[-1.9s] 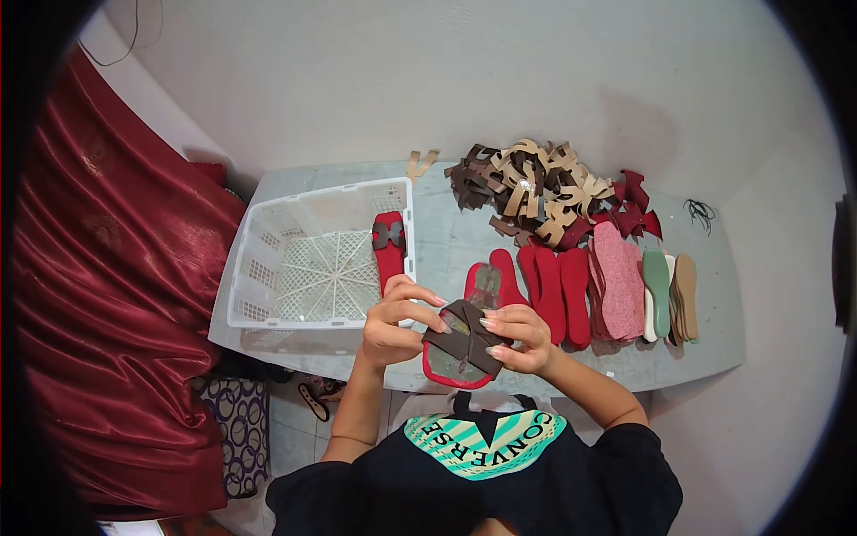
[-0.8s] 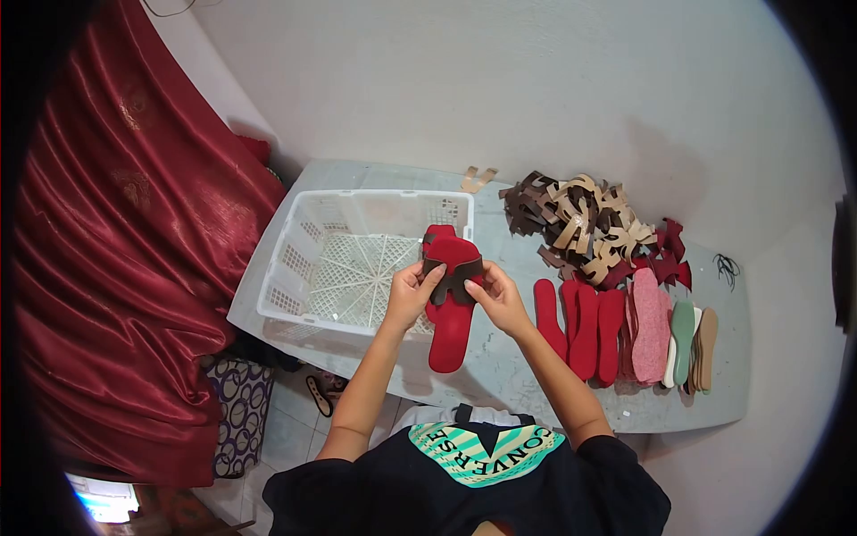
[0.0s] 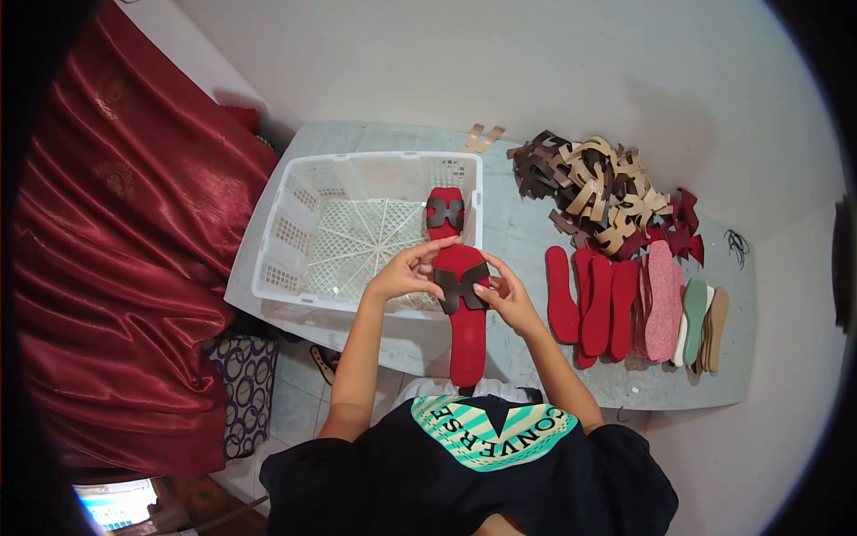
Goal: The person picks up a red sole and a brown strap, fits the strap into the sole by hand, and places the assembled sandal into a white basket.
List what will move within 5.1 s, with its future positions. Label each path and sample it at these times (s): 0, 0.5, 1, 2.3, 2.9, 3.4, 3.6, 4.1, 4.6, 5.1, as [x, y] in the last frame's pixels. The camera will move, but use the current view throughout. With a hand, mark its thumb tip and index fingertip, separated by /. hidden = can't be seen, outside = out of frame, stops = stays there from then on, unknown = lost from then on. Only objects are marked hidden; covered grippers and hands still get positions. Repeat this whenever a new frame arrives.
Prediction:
red sandal with dark brown strap: [465, 310] [464, 317] [467, 317] [468, 316] [469, 307] [468, 305] [457, 293] [440, 233] [446, 221] [447, 226]
left hand: [442, 294]/[452, 232] [439, 297]/[448, 252] [446, 293]/[448, 252] [461, 301]/[463, 289] [459, 283]/[460, 274] [460, 282]/[460, 274] [447, 266]/[450, 259] [432, 202]/[432, 192] [444, 212]/[444, 205] [446, 214]/[443, 207]
right hand: [477, 288]/[481, 253] [473, 297]/[476, 263] [478, 299]/[482, 265] [485, 299]/[470, 287] [488, 285]/[492, 264] [486, 282]/[484, 267] [476, 266]/[474, 252] [465, 210]/[467, 197] [432, 266]/[432, 251] [439, 275]/[438, 253]

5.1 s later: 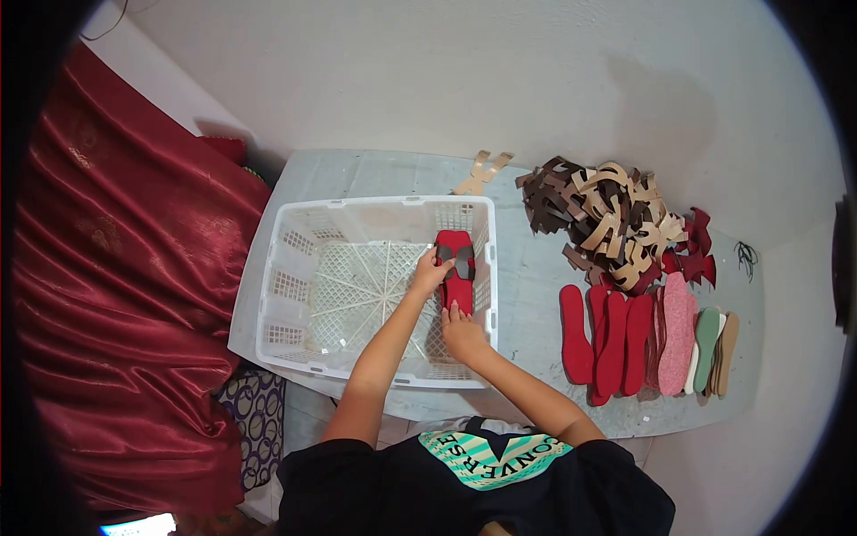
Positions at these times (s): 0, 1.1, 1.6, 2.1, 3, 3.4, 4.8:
red sandal with dark brown strap: [457, 275] [457, 274] [456, 274] [455, 277] [459, 283] [462, 295] [462, 295]
left hand: [455, 261]/[451, 253] [453, 260]/[436, 257] [453, 259]/[435, 258] [426, 298]/[435, 250] [440, 283]/[469, 253] [472, 280]/[486, 244] [574, 346]/[589, 339]
right hand: [452, 332]/[449, 308] [446, 337]/[448, 312] [440, 338]/[449, 313] [443, 335]/[448, 319] [446, 340]/[445, 330] [544, 351]/[539, 339] [598, 417]/[601, 405]

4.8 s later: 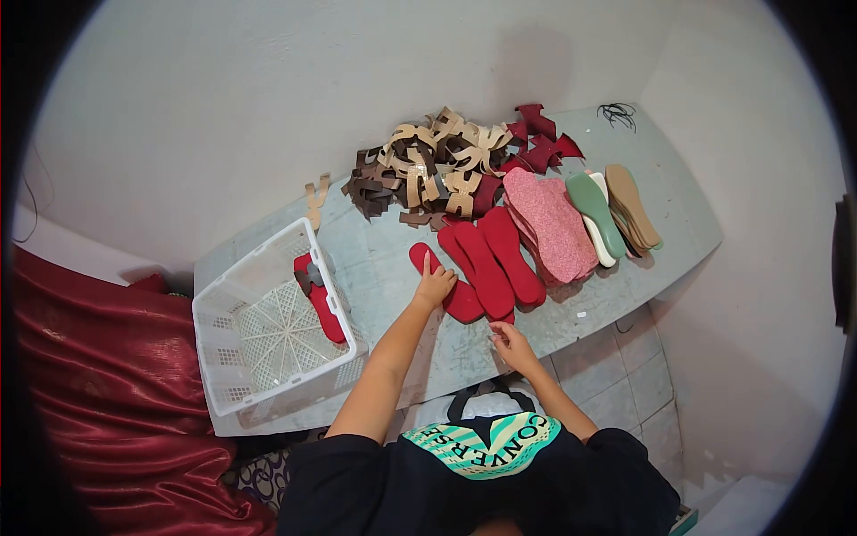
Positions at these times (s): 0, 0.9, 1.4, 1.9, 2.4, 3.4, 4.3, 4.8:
red sole: [446, 284] [435, 287] [435, 286] [429, 274] [417, 250] [425, 246] [432, 259] [443, 307]
dark brown H-shaped strap: hidden hidden hidden hidden hidden [374, 192] [355, 151] [404, 222]
left hand: [445, 289]/[454, 276] [439, 294]/[430, 277] [435, 278]/[428, 275] [405, 259]/[415, 264] [361, 226]/[362, 232] [360, 187]/[364, 193] [358, 149]/[355, 154] [410, 220]/[414, 218]
right hand: [495, 337]/[493, 325] [487, 321]/[483, 309] [454, 295]/[457, 281] [442, 282]/[446, 270] [430, 255]/[434, 245] [438, 250]/[441, 243] [447, 266]/[451, 255] [445, 276]/[449, 263]

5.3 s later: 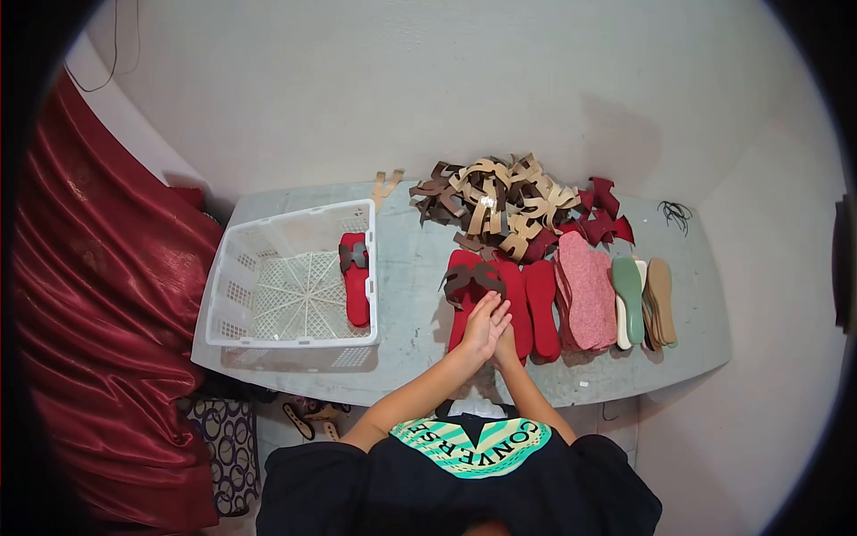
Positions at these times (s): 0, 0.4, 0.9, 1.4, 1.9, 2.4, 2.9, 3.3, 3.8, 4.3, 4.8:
red sole: [463, 308] [476, 313] [470, 318] [466, 328] [451, 349] [467, 335] [467, 325] stops
dark brown H-shaped strap: [471, 279] [486, 292] [490, 303] [481, 297] [469, 283] [455, 286] [461, 295] stops
left hand: [495, 297]/[497, 293] [472, 309]/[471, 305] [483, 308]/[480, 302] [466, 305]/[468, 294] [453, 286]/[453, 274] [438, 306]/[441, 297] [424, 325]/[423, 324] [448, 311]/[432, 288] [454, 315]/[447, 284] [448, 318]/[444, 287] unknown
right hand: [486, 319]/[484, 307] [486, 322]/[493, 309] [482, 329]/[488, 315] [480, 331]/[479, 321] [461, 350]/[458, 338] [477, 331]/[472, 325] [482, 328]/[481, 320] [478, 331]/[478, 319] stops

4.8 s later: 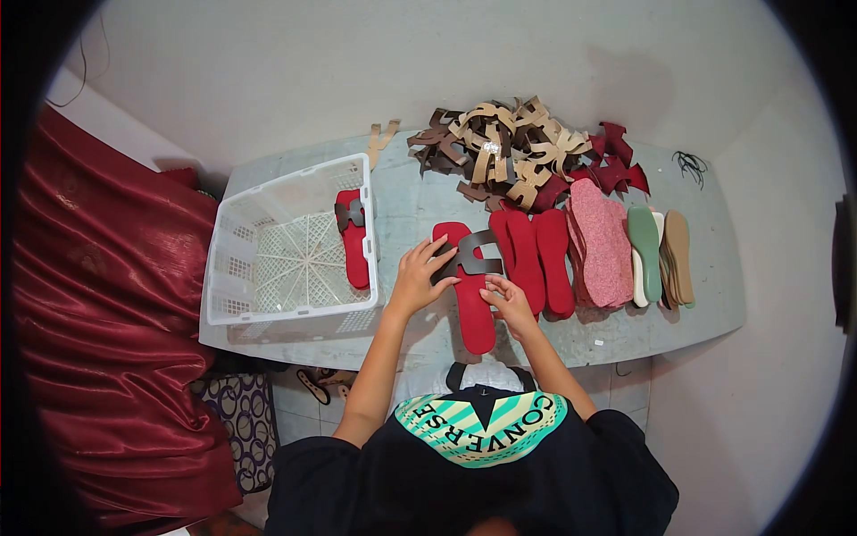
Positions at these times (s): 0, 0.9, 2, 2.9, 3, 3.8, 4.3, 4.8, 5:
red sole: [469, 287] [468, 287] [472, 285] [477, 257] [474, 253] [463, 266] [459, 292] [470, 294] [473, 294]
dark brown H-shaped strap: [463, 252] [465, 252] [470, 251] [471, 233] [477, 226] [481, 226] [491, 258] [505, 267] [509, 260]
right hand: [483, 292]/[484, 279] [482, 293]/[482, 279] [483, 291]/[484, 275] [488, 286]/[493, 269] [487, 288]/[490, 265] [496, 294]/[505, 272] [521, 251]/[512, 240] [506, 250]/[495, 243] [501, 258]/[494, 255]

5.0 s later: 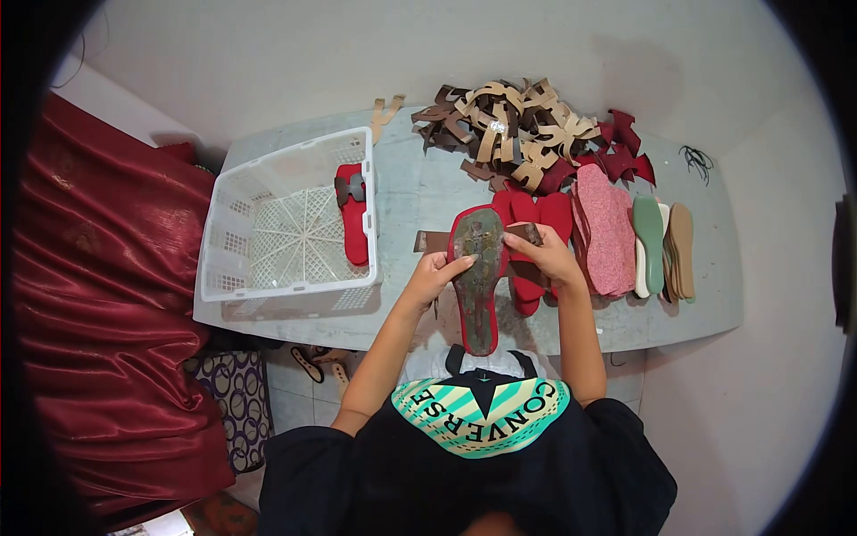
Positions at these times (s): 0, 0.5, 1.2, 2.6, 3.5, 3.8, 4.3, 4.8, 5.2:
dark brown H-shaped strap: [516, 241] [517, 247] [442, 244] [503, 250] [516, 258] stops
left hand: [471, 262]/[476, 264] [475, 262]/[473, 267] [478, 258]/[474, 269] [482, 265]/[478, 273] [486, 266]/[484, 277] [491, 266]/[493, 272] stops
right hand: [507, 238]/[500, 235] [507, 237]/[504, 241] [496, 248]/[514, 232] [507, 240]/[509, 221] [535, 242]/[517, 226] [521, 248]/[514, 229] [518, 253]/[506, 236] [516, 258]/[510, 253] [512, 264]/[509, 260]

